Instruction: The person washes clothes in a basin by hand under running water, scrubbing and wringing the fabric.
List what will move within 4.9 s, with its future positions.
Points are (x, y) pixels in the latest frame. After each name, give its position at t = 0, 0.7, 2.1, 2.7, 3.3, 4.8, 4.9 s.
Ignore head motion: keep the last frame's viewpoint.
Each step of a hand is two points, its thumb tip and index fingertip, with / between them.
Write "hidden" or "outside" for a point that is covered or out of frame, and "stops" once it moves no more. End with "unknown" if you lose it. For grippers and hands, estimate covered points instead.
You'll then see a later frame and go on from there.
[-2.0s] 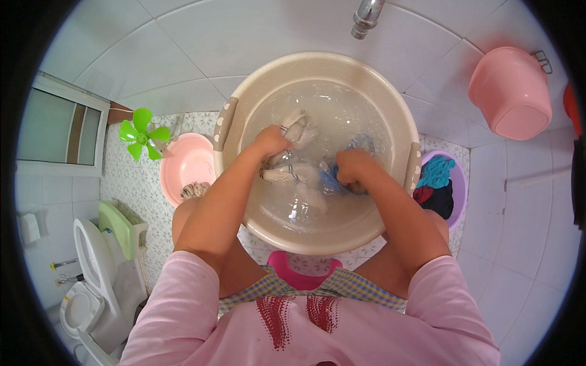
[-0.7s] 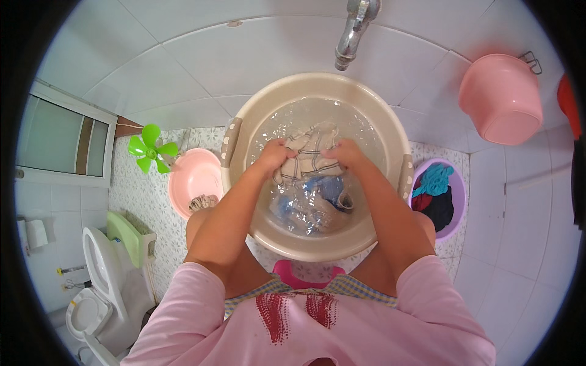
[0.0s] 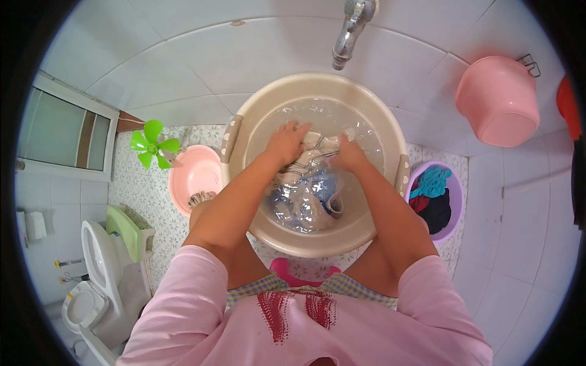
beige plaid garment: (311, 156) (304, 159) (308, 165) (312, 166) (300, 167) (312, 177) (302, 180)
left hand: (301, 138)/(304, 126) (303, 143)/(296, 141) (300, 123)/(318, 129) (311, 144)/(308, 146) (305, 131)/(318, 141) (307, 128)/(316, 132) (303, 128)/(317, 131)
right hand: (335, 155)/(346, 137) (315, 148)/(327, 135) (310, 142)/(314, 143) (331, 136)/(336, 135) (295, 143)/(298, 142) (323, 146)/(332, 139) (305, 141)/(309, 141)

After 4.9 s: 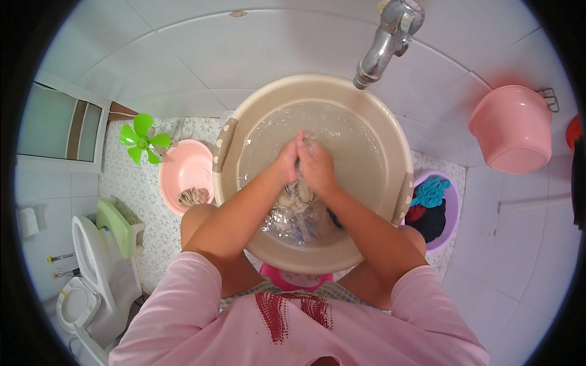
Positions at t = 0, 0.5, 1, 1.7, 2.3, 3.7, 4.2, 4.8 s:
beige plaid garment: (299, 188) (312, 171) (301, 181) (307, 173) (311, 191) (311, 169) (291, 191) (308, 167)
left hand: (304, 131)/(318, 135) (311, 141)/(304, 130) (304, 129)/(321, 142) (298, 143)/(297, 136) (323, 136)/(337, 146) (311, 153)/(309, 132) (307, 133)/(317, 143) (311, 171)/(306, 128)
right hand: (306, 146)/(309, 146) (336, 138)/(342, 137) (304, 154)/(315, 140) (324, 143)/(333, 137) (319, 136)/(325, 141) (330, 142)/(337, 136) (292, 142)/(293, 143) (320, 147)/(319, 135)

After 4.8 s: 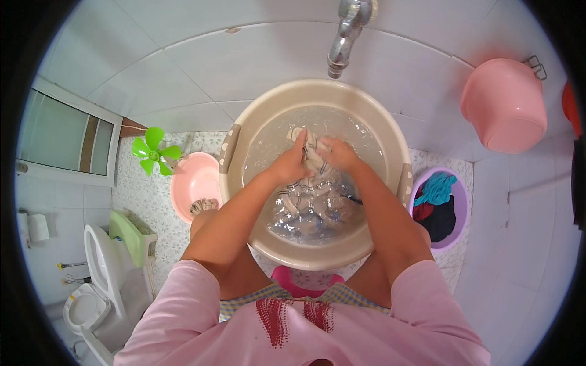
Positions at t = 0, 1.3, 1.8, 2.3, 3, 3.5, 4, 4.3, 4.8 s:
beige plaid garment: (309, 169) (309, 167) (296, 174) (314, 176) (310, 164) (314, 182) (314, 163) (315, 170) (302, 175)
left hand: (312, 172)/(304, 132) (309, 166)/(295, 138) (295, 123)/(313, 133) (317, 142)/(327, 153) (302, 130)/(313, 134) (309, 131)/(329, 142) (308, 151)/(301, 132) (315, 145)/(304, 137) (306, 137)/(326, 147)
right hand: (320, 149)/(318, 139) (326, 152)/(335, 133) (290, 157)/(295, 143) (320, 132)/(325, 134) (320, 150)/(334, 141) (306, 137)/(313, 135) (332, 152)/(337, 139) (346, 150)/(360, 136) (285, 156)/(295, 157)

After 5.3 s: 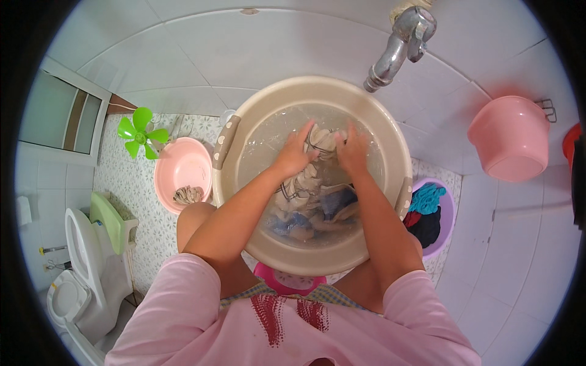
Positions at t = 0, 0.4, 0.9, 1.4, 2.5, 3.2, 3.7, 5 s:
beige plaid garment: (311, 163) (310, 172) (308, 181) (309, 160) (310, 168) (312, 171) (308, 153) (302, 165)
left hand: (317, 144)/(308, 124) (314, 139)/(309, 134) (313, 133)/(324, 143) (301, 152)/(292, 131) (299, 158)/(291, 131) (318, 139)/(326, 139) (303, 151)/(314, 126) (293, 171)/(292, 155)
right hand: (338, 134)/(349, 125) (326, 156)/(336, 143) (313, 136)/(316, 138) (340, 148)/(351, 141) (327, 152)/(333, 142) (329, 139)/(331, 136) (327, 157)/(330, 133) (334, 145)/(341, 138)

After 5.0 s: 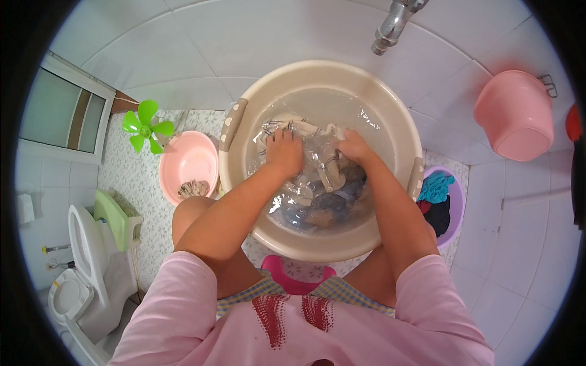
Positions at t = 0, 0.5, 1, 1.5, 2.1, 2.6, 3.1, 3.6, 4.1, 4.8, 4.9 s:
beige plaid garment: (308, 152) (310, 140) (322, 142) (316, 132) (311, 149) (320, 138) (310, 140) (327, 144) (312, 138) (318, 135) (319, 136)
left hand: (299, 157)/(297, 142) (304, 173)/(318, 162) (296, 108)/(312, 115) (312, 102)/(322, 113) (320, 118)/(336, 129) (307, 135)/(304, 136) (305, 110)/(327, 123) (320, 116)/(325, 120) (310, 109)/(327, 122) (311, 117)/(312, 119) (313, 136)/(307, 125)
right hand: (339, 131)/(346, 124) (334, 129)/(334, 125) (348, 135)/(346, 128) (353, 131)/(363, 120) (322, 115)/(330, 122) (346, 127)/(355, 119) (310, 132)/(314, 134) (344, 121)/(352, 127) (326, 128)/(331, 128) (341, 119)/(350, 114) (335, 133)/(343, 121)

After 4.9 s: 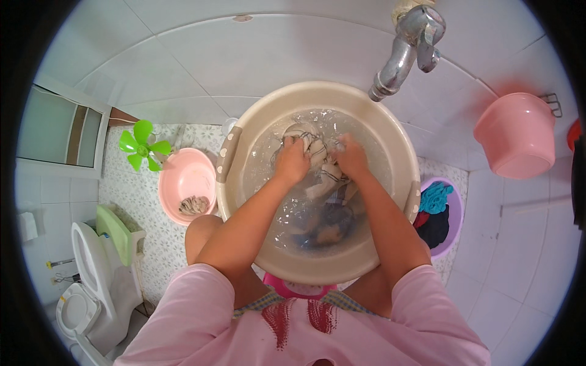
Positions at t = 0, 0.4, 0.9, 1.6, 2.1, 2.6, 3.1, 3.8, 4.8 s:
beige plaid garment: (315, 156) (301, 155) (320, 161) (304, 152) (320, 161) (315, 158) (320, 156) (312, 160) (323, 149)
left hand: (308, 156)/(302, 144) (295, 127)/(317, 140) (315, 136)/(325, 137) (304, 128)/(325, 142) (301, 132)/(315, 134) (304, 132)/(316, 141) (314, 143)/(319, 138) (314, 127)/(328, 139) (318, 136)/(324, 142)
right hand: (331, 152)/(340, 139) (303, 162)/(311, 156) (333, 139)/(345, 135) (289, 168)/(299, 162) (337, 133)/(343, 133) (323, 151)/(330, 149) (333, 133)/(339, 138) (320, 155)/(327, 148) (333, 147)/(343, 139)

